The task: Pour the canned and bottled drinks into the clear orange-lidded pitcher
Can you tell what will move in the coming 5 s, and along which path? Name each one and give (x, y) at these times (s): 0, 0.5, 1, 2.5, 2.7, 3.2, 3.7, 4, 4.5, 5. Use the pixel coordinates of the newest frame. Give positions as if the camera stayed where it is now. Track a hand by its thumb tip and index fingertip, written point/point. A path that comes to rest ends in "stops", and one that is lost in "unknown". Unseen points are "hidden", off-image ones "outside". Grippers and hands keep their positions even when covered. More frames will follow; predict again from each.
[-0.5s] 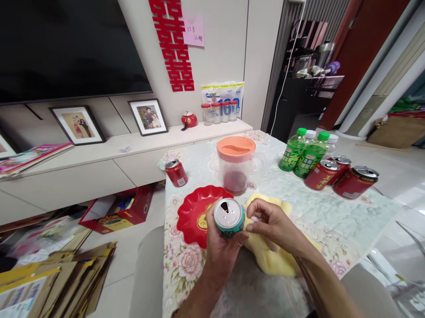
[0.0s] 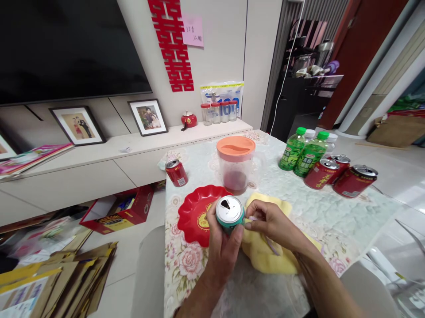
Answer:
teal drink can: (230, 216) (234, 219) (227, 219) (227, 217) (231, 217) (230, 215) (232, 215) (234, 215) (239, 217) (238, 220)
yellow cloth: (274, 242) (274, 242) (274, 242) (265, 238) (264, 234) (264, 239) (265, 237) (264, 235) (265, 231) (267, 231)
left hand: (239, 221)/(224, 202) (248, 228)/(229, 206) (245, 226)/(221, 205) (238, 222)/(218, 204) (243, 226)/(225, 203) (240, 224)/(221, 199) (233, 220)/(222, 200) (242, 223)/(228, 202) (250, 231)/(232, 201) (249, 234)/(226, 204)
right hand: (243, 226)/(248, 220) (246, 221)/(252, 215) (246, 220)/(249, 221) (243, 220)/(229, 207) (245, 217)/(233, 199) (241, 222)/(230, 206) (244, 219)/(232, 210) (244, 219)/(232, 205) (249, 212)/(237, 198) (240, 227)/(235, 222)

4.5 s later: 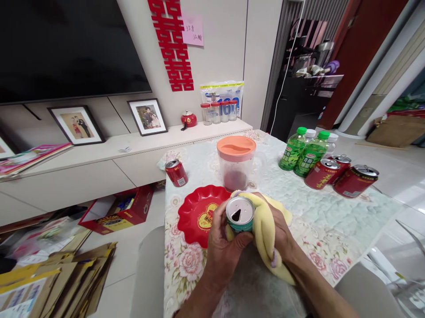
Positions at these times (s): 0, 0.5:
right hand: (250, 212)/(238, 199) (241, 227)/(236, 223)

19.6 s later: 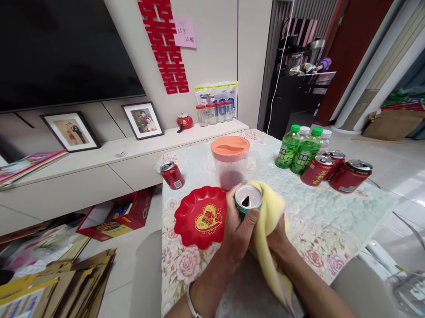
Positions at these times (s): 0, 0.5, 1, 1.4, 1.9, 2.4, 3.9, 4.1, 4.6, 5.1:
teal drink can: (248, 203) (257, 210) (251, 206) (247, 200) (259, 201) (342, 184) (329, 185) stops
yellow cloth: (268, 230) (273, 234) (278, 238) (270, 238) (281, 252) (279, 232) (265, 227) stops
red drink can: (172, 176) (172, 176) (172, 176) (172, 176) (172, 176) (172, 176) (172, 176) (171, 174) (179, 169) (201, 199)
left hand: (256, 206)/(243, 187) (267, 221)/(250, 190) (249, 208)/(238, 186) (238, 200)/(228, 184) (247, 203)/(238, 183) (272, 226)/(267, 208) (178, 183)/(149, 174) (180, 177)/(150, 167) (188, 174)/(176, 162) (200, 209)/(200, 189)

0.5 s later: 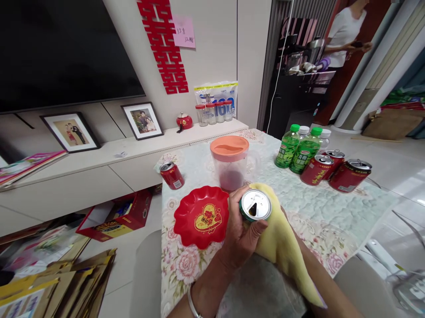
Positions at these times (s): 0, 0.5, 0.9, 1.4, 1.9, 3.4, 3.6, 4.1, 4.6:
teal drink can: (255, 209) (249, 205) (245, 200) (258, 200) (340, 184) (328, 184) stops
yellow cloth: (272, 233) (277, 238) (269, 238) (279, 252) (278, 231) (264, 227) stops
red drink can: (172, 176) (172, 176) (172, 176) (172, 176) (172, 176) (172, 176) (170, 174) (179, 169) (200, 199)
left hand: (265, 221)/(249, 189) (248, 207)/(237, 186) (237, 200)/(227, 183) (246, 203)/(237, 183) (271, 226)/(266, 208) (177, 183)/(148, 174) (179, 177)/(149, 167) (187, 174)/(175, 162) (200, 209)/(199, 189)

